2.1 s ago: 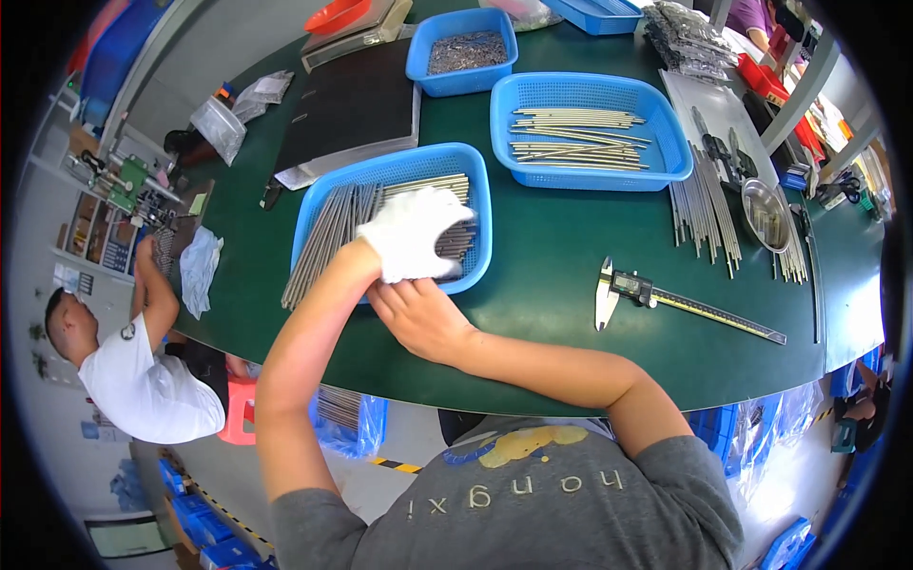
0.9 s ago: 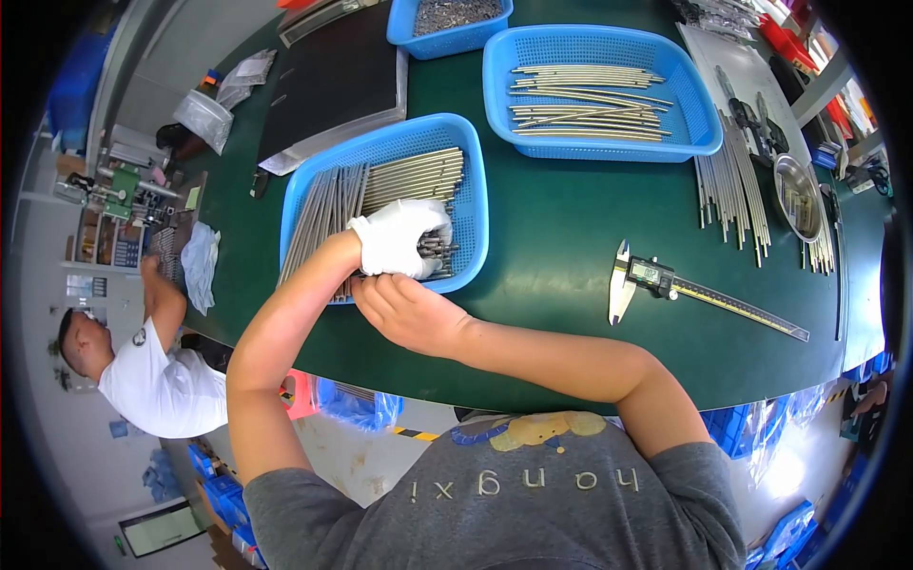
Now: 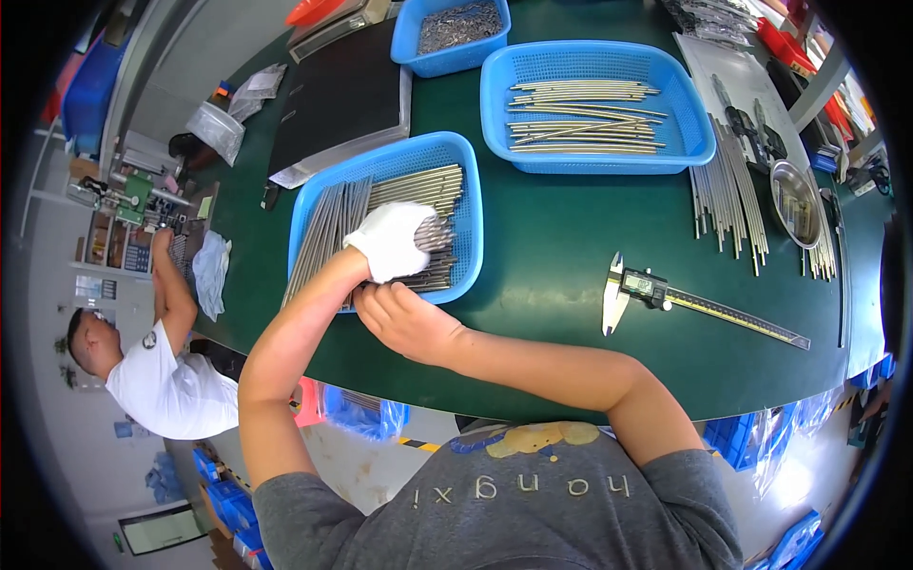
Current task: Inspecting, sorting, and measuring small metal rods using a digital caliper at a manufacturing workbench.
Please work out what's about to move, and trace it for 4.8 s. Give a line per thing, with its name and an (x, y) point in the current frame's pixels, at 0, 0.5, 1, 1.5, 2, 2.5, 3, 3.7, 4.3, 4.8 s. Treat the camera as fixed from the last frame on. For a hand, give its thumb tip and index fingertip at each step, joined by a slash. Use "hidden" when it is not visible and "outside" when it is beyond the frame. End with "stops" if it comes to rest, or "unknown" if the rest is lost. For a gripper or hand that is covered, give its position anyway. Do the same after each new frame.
bundle of metal rods: (428, 234) (336, 186) (480, 309) (512, 342) (515, 347) (522, 339) (499, 334) stops
left hand: (425, 248)/(426, 234) (341, 149)/(324, 127) (512, 353)/(497, 338) (541, 372)/(517, 365) (544, 386)/(524, 368) (546, 380)/(524, 366) (545, 358)/(519, 349) (547, 357)/(526, 346) (548, 361)/(530, 345) (550, 360)/(536, 339)
right hand: (383, 320)/(365, 288) (386, 340)/(356, 309) (493, 349)/(498, 324) (501, 344)/(509, 323) (507, 346)/(510, 314) (511, 340)/(507, 317) (569, 313)/(535, 291) (521, 336)/(500, 337) (523, 345)/(502, 340) (517, 346)/(498, 343)

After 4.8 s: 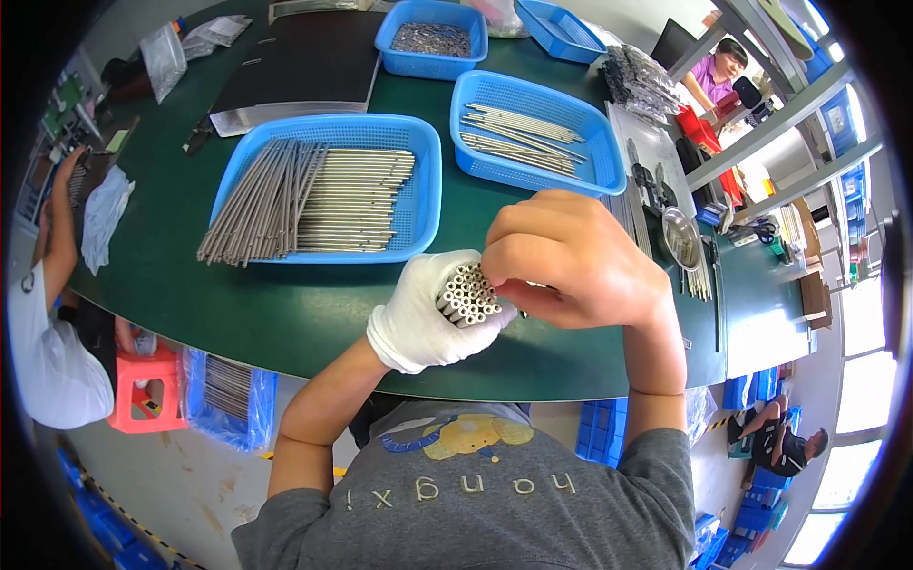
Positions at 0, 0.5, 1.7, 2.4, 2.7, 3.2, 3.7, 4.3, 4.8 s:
bundle of metal rods: (468, 294) (469, 293) (448, 291) (470, 303) (468, 303) (469, 307) (467, 302) (465, 308) (452, 292)
thin metal rod: hidden (524, 286) (702, 275) hidden hidden hidden hidden hidden hidden
few thin metal rods: hidden hidden hidden hidden hidden hidden (489, 315) (514, 319) (694, 280)
left hand: (511, 316)/(499, 296) (508, 313)/(504, 294) (490, 307)/(489, 294) (503, 323)/(497, 298) (499, 328)/(497, 297) (500, 327)/(500, 299) (512, 340)/(496, 296) (511, 342)/(493, 309) (503, 304)/(476, 293)
right hand: (506, 286)/(508, 270) (530, 290)/(537, 276) (701, 278)/(705, 284) (515, 319)/(514, 290) (502, 324)/(502, 296) (504, 321)/(501, 297) (506, 330)/(511, 317) (504, 328)/(510, 307) (780, 301)/(786, 290)

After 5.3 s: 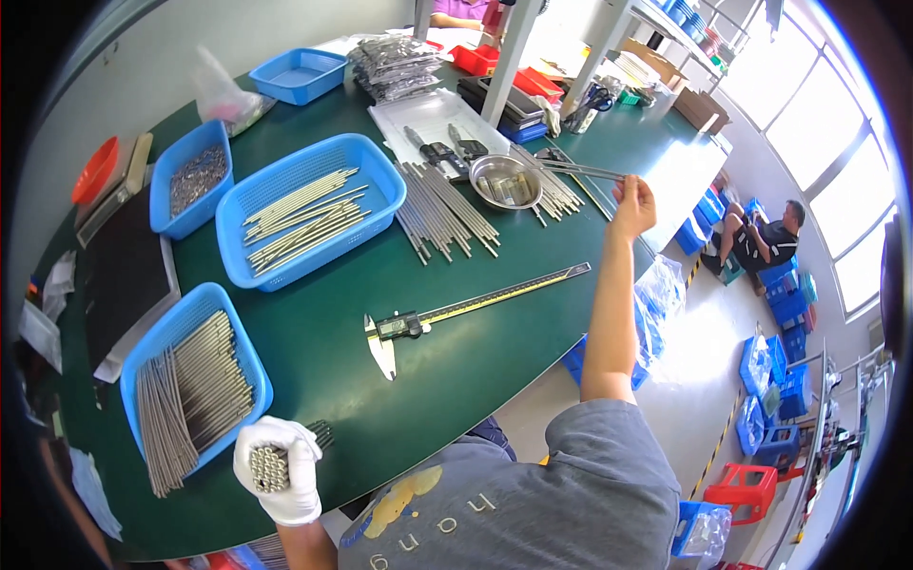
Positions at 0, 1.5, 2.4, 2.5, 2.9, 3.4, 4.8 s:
bundle of metal rods: (275, 465) (307, 419) (305, 419) (304, 419) (316, 420) (276, 443) (304, 423)
left hand: (305, 436)/(285, 443) (338, 396)/(302, 400) (339, 407)/(299, 400) (344, 415)/(299, 402) (357, 405)/(310, 402) (308, 408)/(287, 417) (337, 408)/(309, 400)
right hand: (629, 174)/(629, 176) (330, 441)/(305, 436) (320, 449)/(303, 449) (316, 453)/(305, 448) (365, 425)/(356, 398) (636, 168)/(636, 174) (312, 450)/(257, 429)

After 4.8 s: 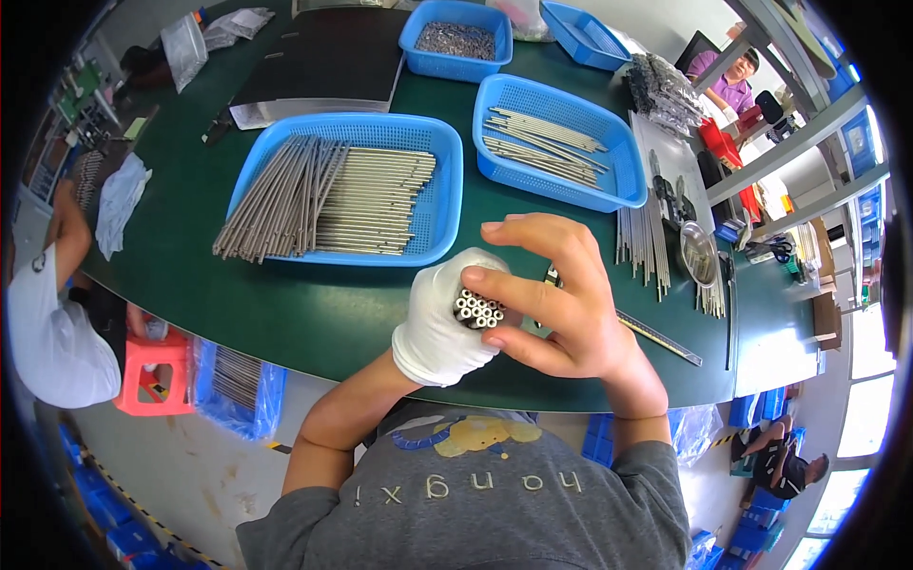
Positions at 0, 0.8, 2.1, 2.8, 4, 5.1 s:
bundle of metal rods: (479, 304) (485, 297) (486, 301) (429, 304) (475, 303) (485, 304)
thin metal rod: hidden hidden (748, 197) (605, 276) (621, 274) (621, 274)
left hand: (523, 313)/(507, 288) (522, 313)/(504, 283) (524, 299)/(499, 289) (477, 289)/(456, 286) (514, 308)/(495, 285) (517, 313)/(498, 294)
right hand: (495, 332)/(481, 275) (496, 332)/(500, 322) unknown

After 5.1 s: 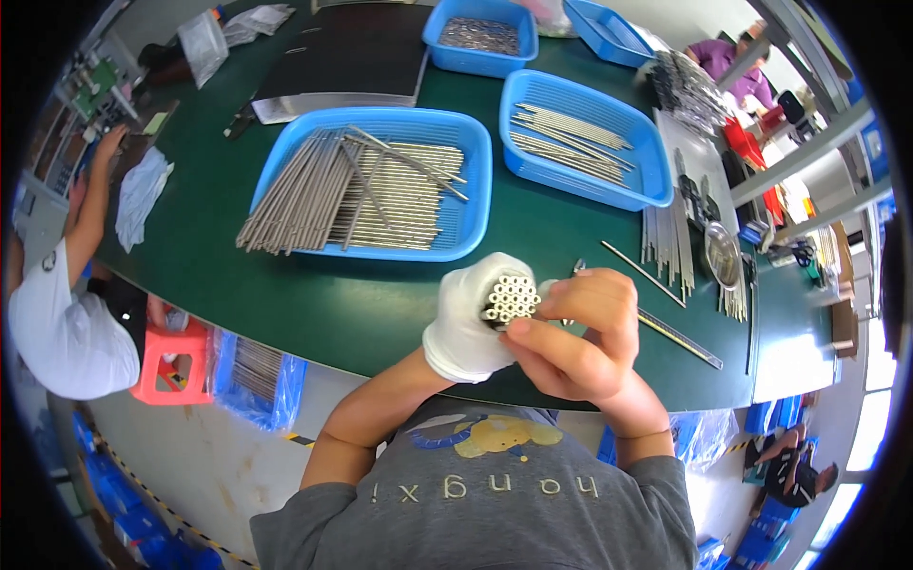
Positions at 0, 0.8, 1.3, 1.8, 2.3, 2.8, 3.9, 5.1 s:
bundle of metal rods: (511, 301) (253, 151) (372, 181) (338, 199) (326, 233) (312, 242) (312, 228) hidden
bundle of metal rods: hidden hidden hidden hidden (434, 168) (421, 175) (436, 158) (407, 259)
left hand: (543, 311)/(524, 291) (235, 102)/(231, 114) (387, 174)/(399, 156) (315, 271)/(349, 237) (423, 177)/(431, 149) (408, 197)/(427, 149) (430, 173)/(443, 160) (506, 269)/(472, 251)
right hand: (519, 329)/(519, 323) (408, 174)/(411, 153) (349, 176)/(329, 190) (357, 154)/(320, 182) (303, 195)/(323, 173) (285, 206)/(300, 181) (279, 214)/(288, 194) (461, 395)/(461, 260)

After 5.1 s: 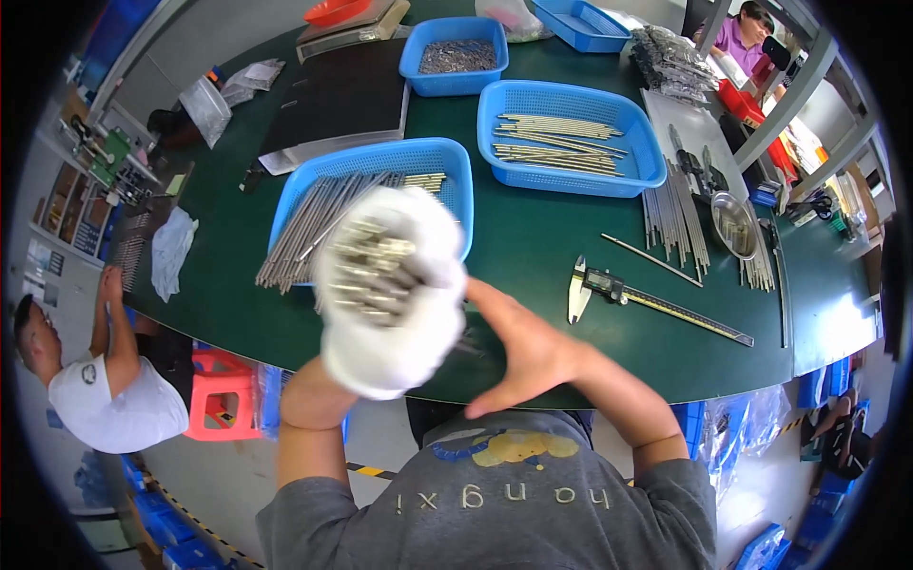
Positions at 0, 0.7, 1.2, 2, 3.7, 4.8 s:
bundle of metal rods: (374, 274) (509, 320) (514, 315) (526, 311) stops
thin metal rod: hidden hidden hidden hidden (551, 328) (560, 310)
left hand: (466, 271)/(423, 259) (567, 308)/(526, 320) (562, 297)/(528, 310) (567, 320)/(543, 303) (563, 330)/(547, 301) (567, 331)/(545, 297)
right hand: (473, 399)/(453, 272) (473, 345)/(477, 328) (483, 346)/(484, 301) (545, 330)/(546, 296) (552, 321)/(551, 305) (567, 318)/(571, 297)

